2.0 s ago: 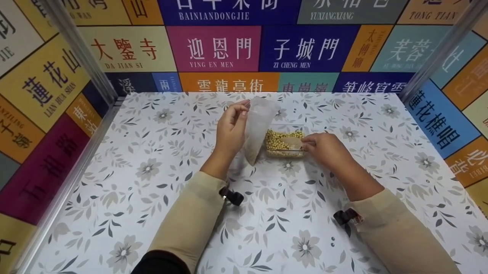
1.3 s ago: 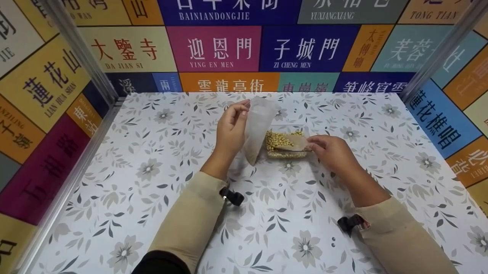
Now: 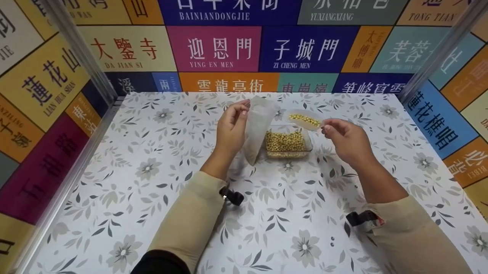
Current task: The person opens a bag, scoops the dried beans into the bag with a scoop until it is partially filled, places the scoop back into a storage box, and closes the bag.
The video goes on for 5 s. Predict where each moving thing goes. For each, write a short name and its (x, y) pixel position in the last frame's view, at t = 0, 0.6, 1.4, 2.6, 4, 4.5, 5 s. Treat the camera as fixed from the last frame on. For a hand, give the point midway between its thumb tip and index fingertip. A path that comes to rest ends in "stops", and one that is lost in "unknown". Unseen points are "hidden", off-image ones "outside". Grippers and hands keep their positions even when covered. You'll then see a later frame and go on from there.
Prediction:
translucent plastic scoop: (304, 121) (295, 96) (287, 96) (298, 134) (289, 142) stops
right hand: (328, 121) (321, 93) (309, 86) (323, 127) (305, 138) (306, 138) (309, 138)

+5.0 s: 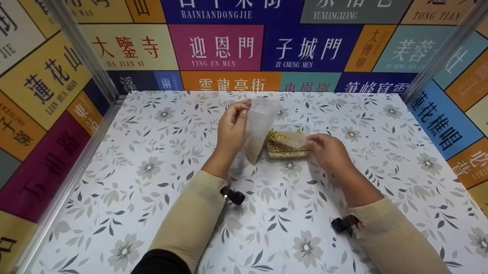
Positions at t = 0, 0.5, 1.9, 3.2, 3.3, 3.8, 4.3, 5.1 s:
translucent plastic scoop: (292, 139) (294, 136) (295, 98) (290, 100) (294, 100) (301, 117) (298, 131) (297, 134)
right hand: (312, 137) (316, 135) (320, 93) (315, 98) (319, 98) (325, 112) (320, 124) (316, 129)

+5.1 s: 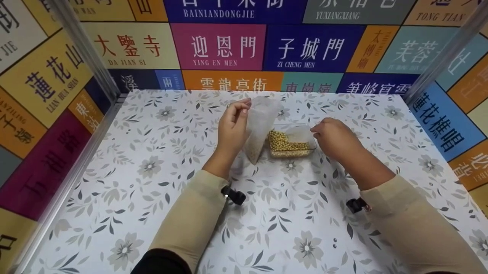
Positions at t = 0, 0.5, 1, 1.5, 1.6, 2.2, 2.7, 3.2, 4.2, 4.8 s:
translucent plastic scoop: (298, 135) (294, 137) (291, 137) (290, 137) (289, 137) (290, 136) (296, 134) (299, 126) (294, 94) (292, 94)
right hand: (318, 129) (310, 135) (306, 136) (305, 137) (304, 137) (307, 134) (316, 134) (322, 131) (320, 90) (317, 85)

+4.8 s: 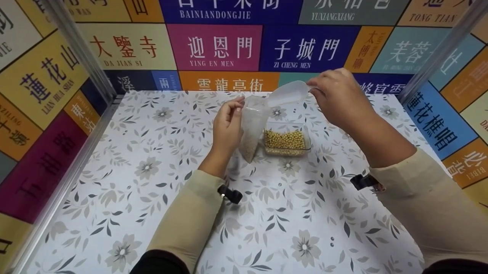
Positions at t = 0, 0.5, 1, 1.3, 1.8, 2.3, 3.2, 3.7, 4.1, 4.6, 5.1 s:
translucent plastic scoop: (289, 94) (303, 99) (302, 128) (300, 134) (295, 140) (289, 140) (289, 140) (291, 140) (295, 137) (299, 128) (301, 108)
right hand: (313, 85) (326, 93) (322, 119) (318, 125) (312, 133) (305, 137) (306, 134) (310, 135) (317, 133) (321, 126) (325, 105)

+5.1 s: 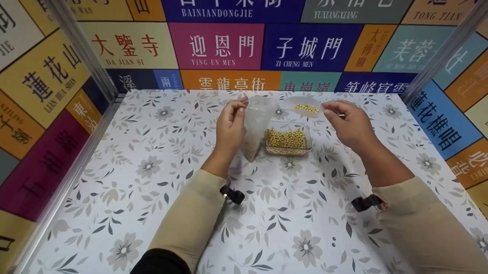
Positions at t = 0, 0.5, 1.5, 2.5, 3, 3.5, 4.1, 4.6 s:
translucent plastic scoop: (303, 107) (289, 98) (294, 95) (301, 125) (296, 129) (290, 139) stops
right hand: (328, 104) (312, 89) (320, 89) (323, 119) (316, 122) (307, 132) stops

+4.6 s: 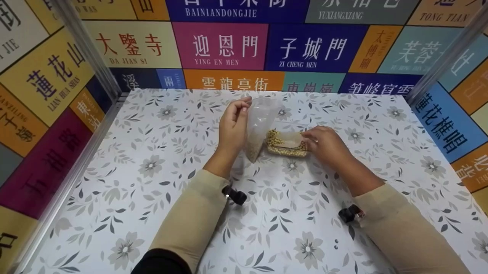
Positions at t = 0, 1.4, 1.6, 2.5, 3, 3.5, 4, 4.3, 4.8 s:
translucent plastic scoop: (291, 139) (306, 116) (307, 108) (292, 93) (304, 97) (306, 105) (298, 126) (298, 129) (292, 134)
right hand: (308, 134) (330, 114) (331, 105) (316, 85) (329, 92) (330, 102) (321, 120) (319, 123) (311, 129)

